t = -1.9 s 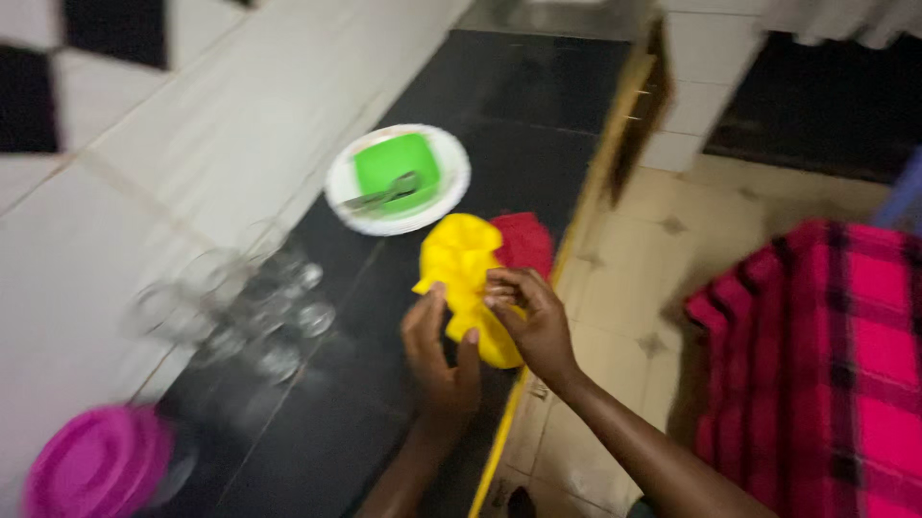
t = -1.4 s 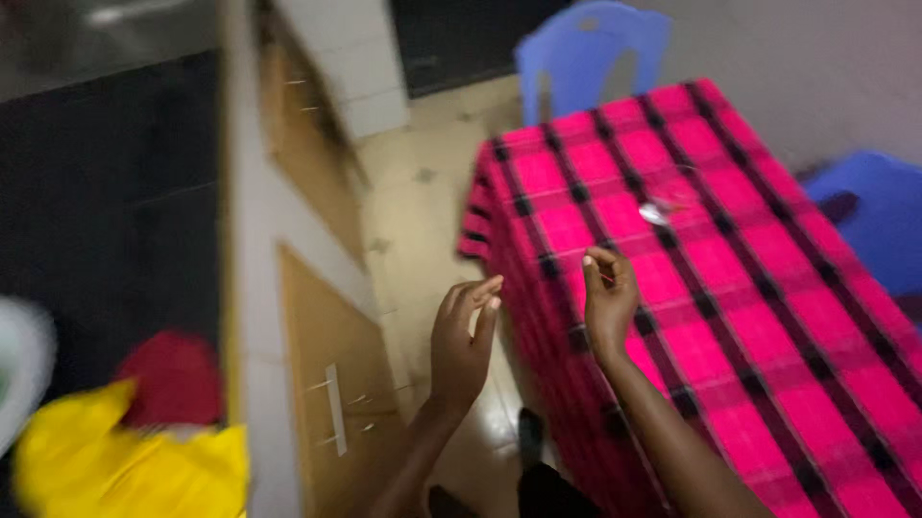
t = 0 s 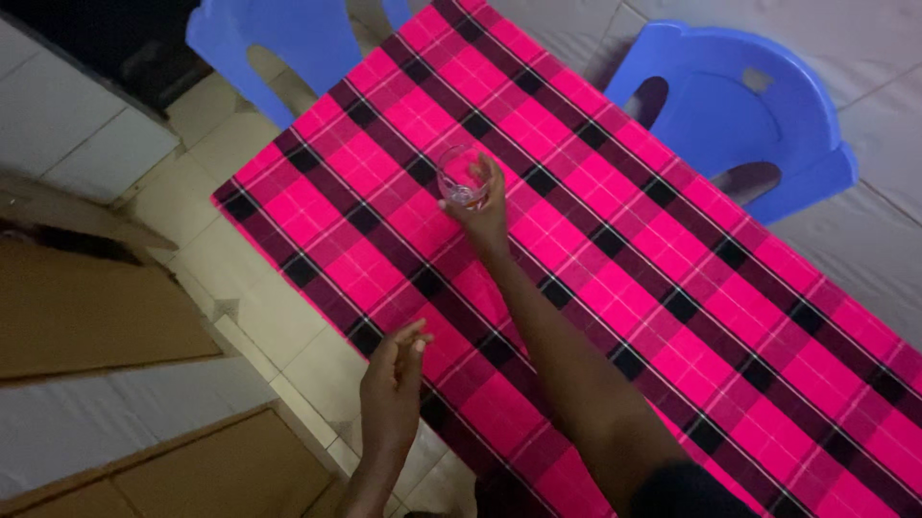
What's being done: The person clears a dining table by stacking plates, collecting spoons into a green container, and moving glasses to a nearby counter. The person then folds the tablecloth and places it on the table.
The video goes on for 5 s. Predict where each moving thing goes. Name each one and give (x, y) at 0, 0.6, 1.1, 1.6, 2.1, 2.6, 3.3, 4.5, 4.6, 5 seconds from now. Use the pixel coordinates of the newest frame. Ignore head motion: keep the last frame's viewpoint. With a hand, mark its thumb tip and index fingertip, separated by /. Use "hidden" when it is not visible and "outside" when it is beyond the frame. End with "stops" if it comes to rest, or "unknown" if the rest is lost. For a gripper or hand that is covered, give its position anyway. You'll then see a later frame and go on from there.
clear drinking glass: (464, 176) (290, 387) hidden hidden hidden hidden hidden hidden hidden hidden
left hand: (417, 344)/(419, 324) (350, 413)/(255, 369) unknown
right hand: (442, 205)/(484, 158) (296, 416)/(325, 305) outside unknown

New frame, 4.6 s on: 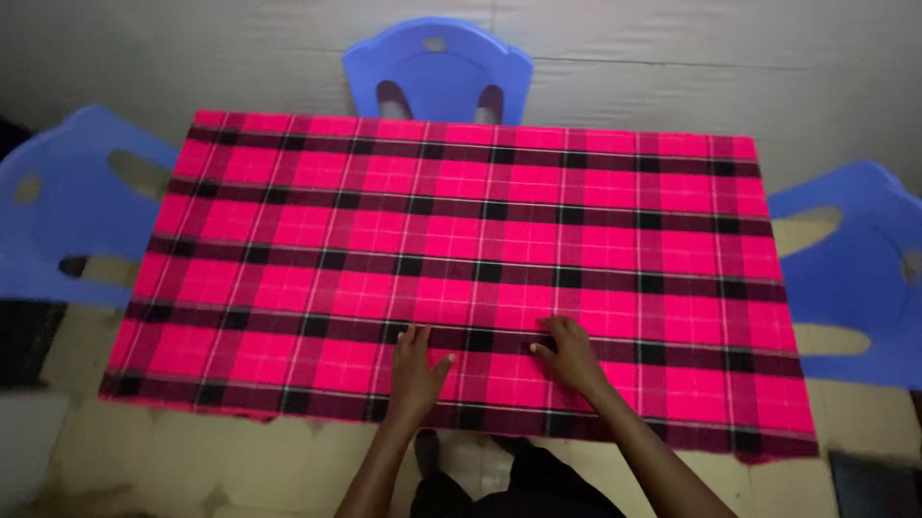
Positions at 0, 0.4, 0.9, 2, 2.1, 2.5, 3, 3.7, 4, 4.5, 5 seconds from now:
pink and black plaid tablecloth: (464, 269) (464, 269) (464, 269) (468, 269) (467, 277) (457, 286) (443, 267) (443, 267) (488, 292) (573, 332) (574, 331)
left hand: (452, 358)/(424, 326) (414, 363)/(392, 329) (370, 385)/(357, 347) (336, 322)/(337, 321) (321, 282)/(321, 280) (295, 216)/(289, 214) (393, 335)/(382, 295) (627, 389)/(648, 348) (644, 391)/(665, 347) (633, 363)/(642, 321) (514, 317)/(515, 294)
right hand: (534, 346)/(542, 319) (530, 363)/(546, 326) (526, 396)/(539, 344) (656, 346)/(659, 334) (668, 314)/(672, 304) (634, 238)/(640, 236) (624, 393)/(638, 376) (712, 443)/(764, 416) (780, 419)/(773, 418) outside outside

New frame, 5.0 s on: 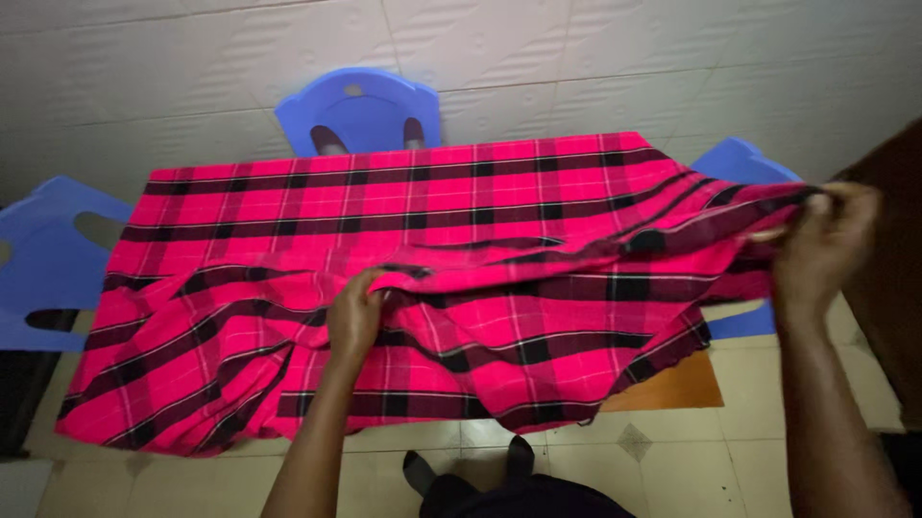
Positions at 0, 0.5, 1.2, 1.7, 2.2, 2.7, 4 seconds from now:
pink and black plaid tablecloth: (418, 288) (392, 279) (357, 281) (277, 289) (210, 180) (293, 221) (217, 233)
left hand: (382, 289)/(382, 269) (423, 308)/(432, 284) (159, 391)/(159, 383) outside outside (113, 311)/(124, 303) (243, 359)/(193, 296)
right hand: (809, 203)/(809, 201) (485, 280)/(479, 266) (545, 228)/(544, 228) (518, 224)/(515, 224) (592, 112)/(595, 105) (514, 313)/(525, 284) (236, 334)/(228, 310)

